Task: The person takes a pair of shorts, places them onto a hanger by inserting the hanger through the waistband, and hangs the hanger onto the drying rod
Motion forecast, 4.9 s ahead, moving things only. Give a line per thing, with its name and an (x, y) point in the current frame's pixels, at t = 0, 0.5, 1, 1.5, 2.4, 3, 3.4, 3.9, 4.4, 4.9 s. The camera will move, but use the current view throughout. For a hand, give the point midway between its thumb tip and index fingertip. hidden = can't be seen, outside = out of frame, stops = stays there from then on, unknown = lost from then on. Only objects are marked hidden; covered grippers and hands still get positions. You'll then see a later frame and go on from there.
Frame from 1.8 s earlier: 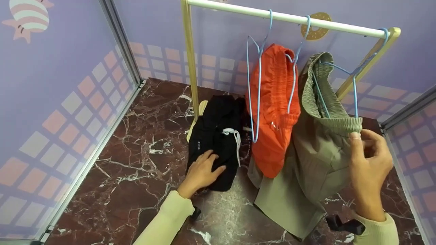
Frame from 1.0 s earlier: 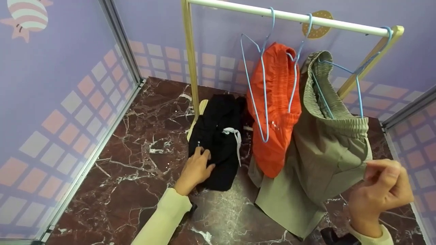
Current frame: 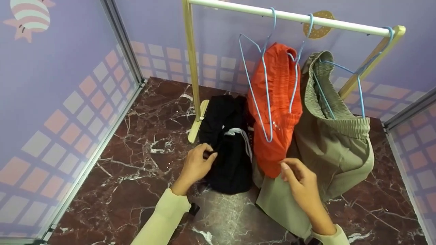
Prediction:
black shorts: (225, 143) (228, 144) (231, 146) (234, 149) (237, 153) (237, 153) (240, 157) (242, 159) (244, 161) (245, 162)
left hand: (213, 150) (225, 153) (244, 166) (256, 173) (243, 168) (235, 169) (231, 163) (219, 162) (217, 155) (222, 161)
right hand: (279, 162) (256, 165) (247, 160) (250, 159) (257, 164) (259, 164) (266, 161) (275, 160) (278, 161) (283, 161)

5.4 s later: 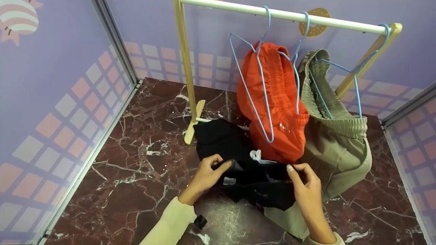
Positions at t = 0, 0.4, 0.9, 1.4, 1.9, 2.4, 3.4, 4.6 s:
left hand: (223, 162) (225, 153) (227, 150) (227, 151) stops
right hand: (285, 164) (281, 169) (281, 165) (284, 164) (264, 151) (252, 137) (248, 124) (254, 113)

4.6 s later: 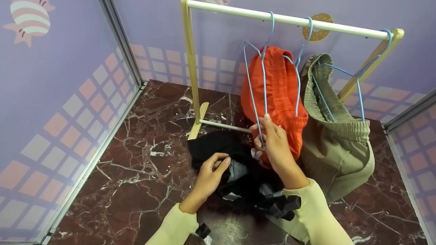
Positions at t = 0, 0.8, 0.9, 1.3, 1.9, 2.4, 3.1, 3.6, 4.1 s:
blue wire hanger: (258, 82) (262, 77) (262, 78) (260, 86) (257, 101) (256, 117) (266, 132) (268, 150) (273, 163)
left hand: (228, 155) (228, 155) (228, 155) (229, 153) (224, 147) (220, 143) (215, 138) stops
right hand: (257, 115) (264, 116) (265, 118) (269, 128) (277, 148) (282, 164) (296, 181) (303, 195) (314, 206)

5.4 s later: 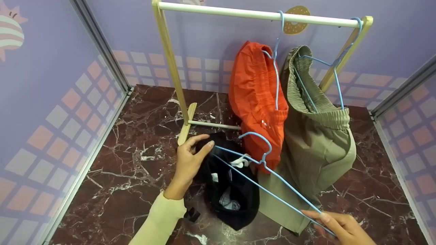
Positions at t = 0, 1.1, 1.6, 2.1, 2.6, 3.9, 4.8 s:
blue wire hanger: (259, 174) (238, 169) (238, 171) (231, 172) (228, 171) (220, 165) (218, 162)
left hand: (209, 136) (220, 145) (218, 147) (225, 156) (217, 152) (203, 147) (199, 144)
right hand: (309, 209) (282, 201) (283, 203) (277, 201) (272, 202) (251, 194) (292, 175)

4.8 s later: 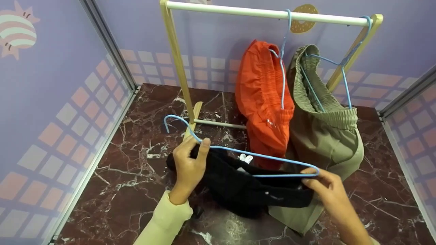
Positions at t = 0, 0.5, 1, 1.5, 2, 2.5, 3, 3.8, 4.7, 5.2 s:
black shorts: (238, 182) (246, 185) (242, 184) (240, 184) (242, 189) (242, 195) (244, 195) (255, 190) (259, 189) (262, 199)
blue wire hanger: (223, 160) (218, 161) (223, 165) (230, 167) (235, 171) (237, 172) (241, 173) (264, 166) (260, 159) (262, 173)
left hand: (204, 142) (208, 144) (220, 149) (230, 153) (235, 157) (237, 158) (236, 161) (225, 155) (214, 150) (214, 156)
right hand: (298, 175) (309, 167) (303, 163) (286, 160) (277, 155) (266, 166) (274, 164) (303, 158) (307, 181) (300, 197)

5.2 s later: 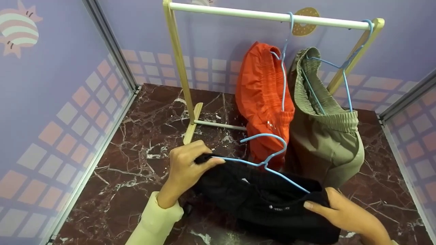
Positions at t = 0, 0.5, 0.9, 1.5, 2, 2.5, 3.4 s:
black shorts: (262, 201) (265, 199) (265, 190) (258, 165) (251, 149) (250, 125) hidden
blue wire hanger: (263, 174) (262, 169) (267, 157) (272, 130) (262, 108) (263, 81) hidden
left hand: (215, 157) (219, 149) (219, 136) (226, 141) (236, 147) (237, 150) unknown
right hand: (300, 199) (301, 196) (303, 191) (292, 180) (271, 161) (263, 135) unknown

